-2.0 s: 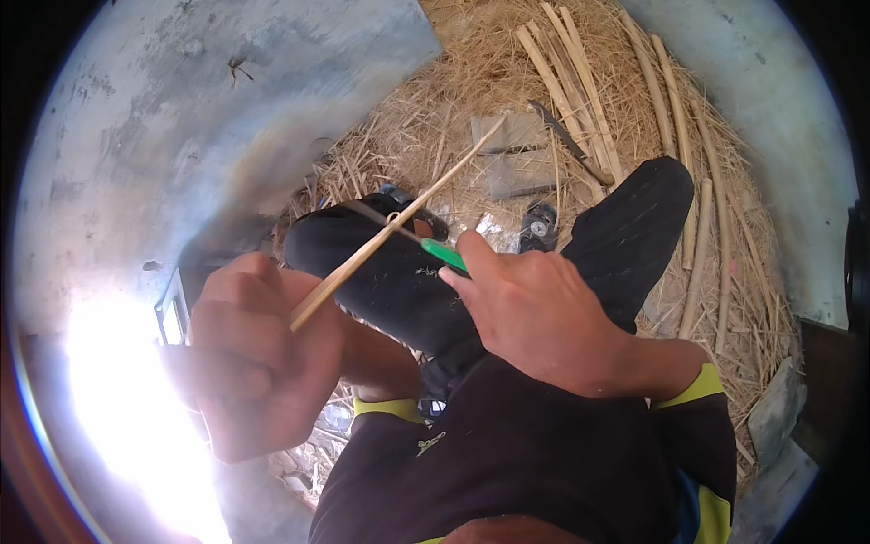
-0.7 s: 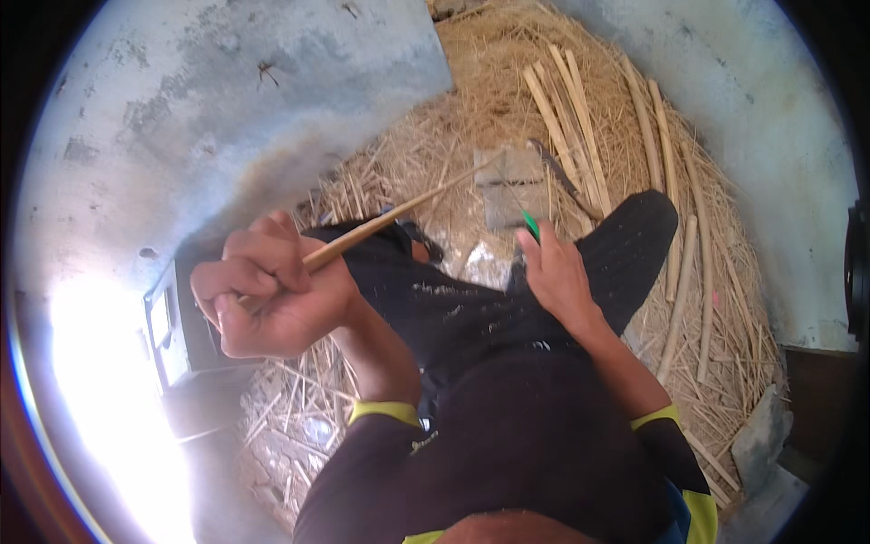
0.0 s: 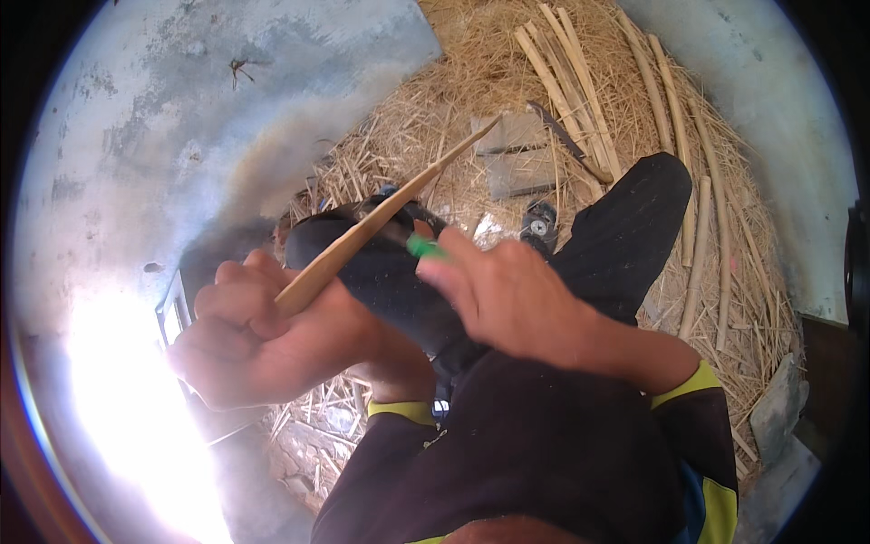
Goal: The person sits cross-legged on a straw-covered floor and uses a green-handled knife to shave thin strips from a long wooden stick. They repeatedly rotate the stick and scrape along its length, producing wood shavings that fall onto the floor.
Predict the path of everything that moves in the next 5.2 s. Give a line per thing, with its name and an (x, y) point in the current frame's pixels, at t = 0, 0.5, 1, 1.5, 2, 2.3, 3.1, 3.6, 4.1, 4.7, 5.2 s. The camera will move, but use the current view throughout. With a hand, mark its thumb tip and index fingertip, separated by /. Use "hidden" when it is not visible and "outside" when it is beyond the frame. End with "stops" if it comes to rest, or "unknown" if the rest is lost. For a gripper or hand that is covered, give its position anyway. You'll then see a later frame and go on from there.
green-handled knife: (412, 242) (419, 222) (462, 180) (532, 171) (523, 189) (525, 192) (523, 197) (530, 189) (522, 172) (474, 187) (567, 120)
thin wooden strip: (381, 215) (379, 210) (379, 200) (324, 93) (317, 11) outside outside (360, 39) (344, 114) (383, 111) (350, 98)
left hand: (164, 353)/(247, 348) (167, 340)/(229, 339) (158, 327)/(208, 324) (103, 117)/(122, 95) outside outside outside (251, 40)/(257, 34) (155, 89)/(165, 87) (317, 40)/(315, 37) (321, 53)/(321, 48)
right hand: (439, 259)/(460, 254) (445, 234)/(462, 233) (467, 188)/(482, 191) (529, 176)/(541, 187) (524, 196)/(536, 204) (527, 200)/(539, 209) (525, 207)/(538, 215) (527, 202)/(539, 205) (522, 187)/(527, 177) (473, 212)/(471, 208) (562, 135)/(564, 140)

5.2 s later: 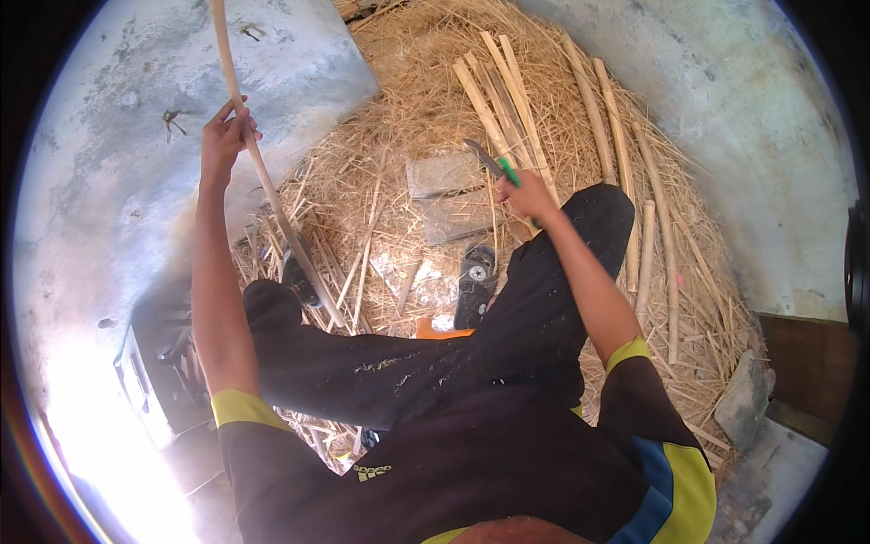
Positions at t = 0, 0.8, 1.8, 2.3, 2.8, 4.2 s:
green-handled knife: (503, 165) (548, 190) (568, 97) (458, 159) (427, 243) (354, 343)
thin wooden strip: (268, 188) (355, 191) stops
wide split wooden stick: (500, 112) (500, 112) (358, 21) (274, 168) (279, 237) (329, 243)
left hand: (248, 109)/(250, 101) (342, 231)/(331, 212) (218, 16)/(226, 18) (39, 263)/(60, 171) (94, 416)/(115, 324) (280, 367)/(246, 346)
right hand: (498, 181)/(501, 185) (543, 203)/(555, 201) (538, 119)/(556, 110) (437, 185)/(455, 171) (437, 279)/(435, 256) (378, 387)/(371, 344)

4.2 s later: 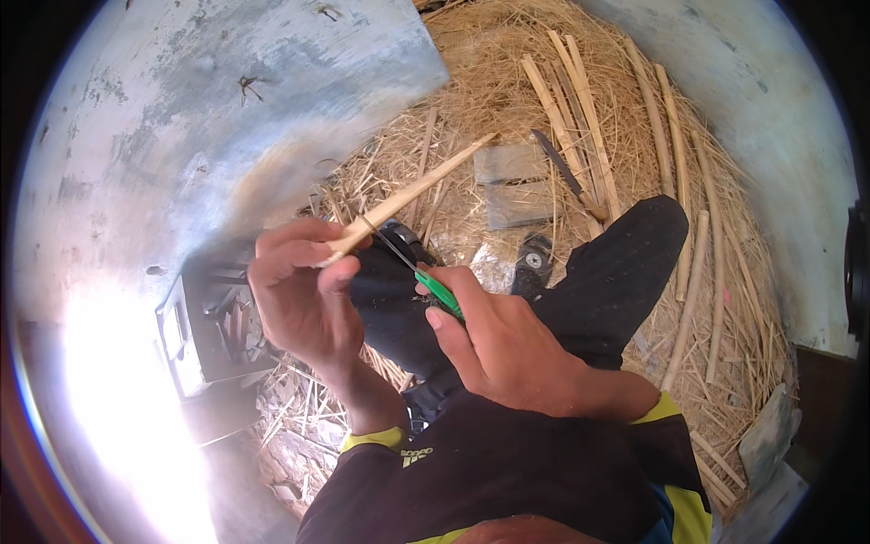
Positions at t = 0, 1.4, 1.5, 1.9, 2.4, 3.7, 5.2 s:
green-handled knife: (419, 275) (408, 273) (445, 246) (436, 230) (472, 197) (367, 320) (440, 206)
wide split wooden stick: (401, 199) (403, 207) (406, 211) (394, 210) (384, 226) (377, 245) (327, 221)
left hand: (353, 265)/(319, 252) (348, 272)/(324, 265) (355, 278)/(328, 271) (320, 297)/(299, 283) (234, 333)/(239, 311) (232, 472)/(198, 363) (146, 360)/(151, 302)
right hand: (434, 320)/(434, 279) (422, 308)/(438, 288) (449, 271)/(466, 257) (451, 252)/(467, 238) (478, 216)/(491, 208) (395, 364)/(406, 325) (465, 230)/(477, 217)

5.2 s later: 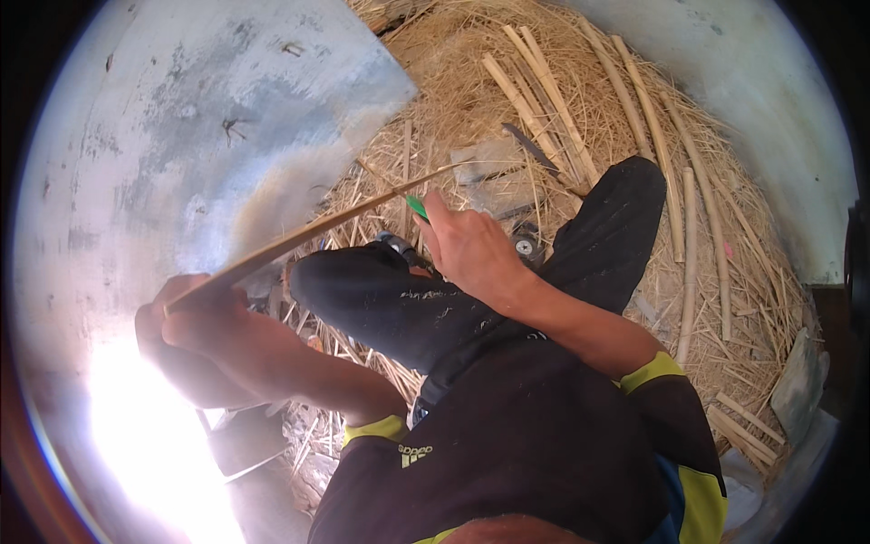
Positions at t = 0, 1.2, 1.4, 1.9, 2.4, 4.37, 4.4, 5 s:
green-handled knife: (411, 201) (349, 276) (328, 317) (360, 265) (408, 259) (422, 218) (410, 223) (519, 195)
wide split wooden stick: (313, 231) (309, 249) (310, 261) (316, 254) (321, 258) (310, 239) (309, 240) (295, 216)
left hand: (152, 311)/(159, 284) (175, 355)/(185, 317) (185, 369)/(188, 327) (191, 377)/(190, 330) (189, 361)/(190, 332) (184, 358)/(188, 298) (182, 357)/(187, 296) (152, 311)/(164, 252)
right hand: (436, 219)/(446, 206) (376, 316)/(393, 296) (351, 352)/(375, 332) (386, 308)/(407, 289) (418, 290)/(434, 274) (432, 252)/(446, 238) (429, 250)/(443, 237) (523, 206)/(526, 201)

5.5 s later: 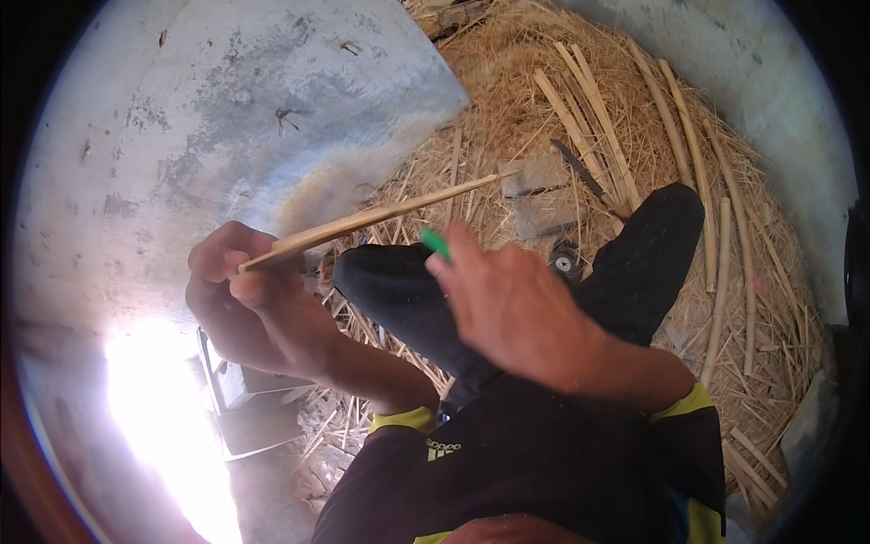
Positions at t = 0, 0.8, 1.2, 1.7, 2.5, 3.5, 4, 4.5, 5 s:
green-handled knife: (427, 237) (405, 263) (475, 218) (384, 289) (484, 215) (416, 266) (446, 237) (424, 259) (456, 241)
wide split wooden stick: (364, 219) (371, 230) (376, 222) (361, 208) (376, 215) (376, 223) (374, 233) (379, 239) (379, 244)
left hand: (235, 296)/(230, 239) (247, 323)/(252, 280) (216, 285)/(235, 264) (239, 279)/(235, 225) (216, 272)/(212, 239) (224, 330)/(226, 286) (228, 304)/(219, 277) (238, 324)/(218, 286) (256, 294)/(228, 284)
right hand: (442, 271)/(462, 258) (440, 311)/(464, 290) (485, 239)/(497, 231) (423, 352)/(444, 313) (493, 237)/(504, 227) (435, 293)/(449, 276) (452, 270)/(468, 256) (442, 279)/(461, 270) (465, 258)/(479, 252)

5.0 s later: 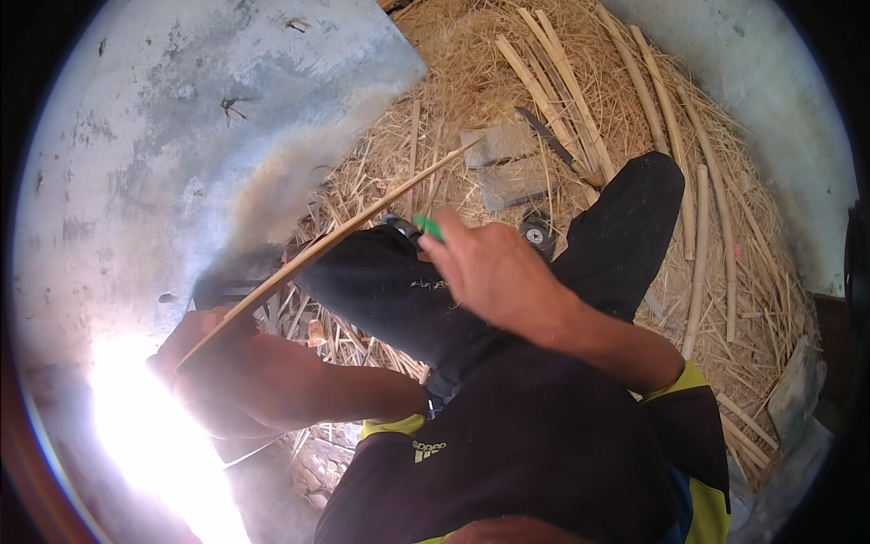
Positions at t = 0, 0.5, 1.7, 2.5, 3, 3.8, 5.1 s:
green-handled knife: (420, 222) (425, 221) (509, 171) (439, 212) (409, 222) (408, 225) (505, 177)
wide split wooden stick: (324, 245) (323, 241) (311, 232) (306, 247) (307, 245) (322, 253) (313, 221)
left hand: (185, 335)/(162, 318) (172, 392)/(168, 351) (171, 361)/(177, 340) (181, 396)/(201, 360) (169, 384)/(183, 356) (205, 428)/(213, 387) (165, 353)/(163, 322)
right hand: (431, 242)/(447, 233) (434, 244)/(451, 229) (508, 186)/(516, 186) (438, 233)/(459, 232) (422, 224)/(436, 225) (417, 242)/(439, 241) (507, 192)/(514, 193)

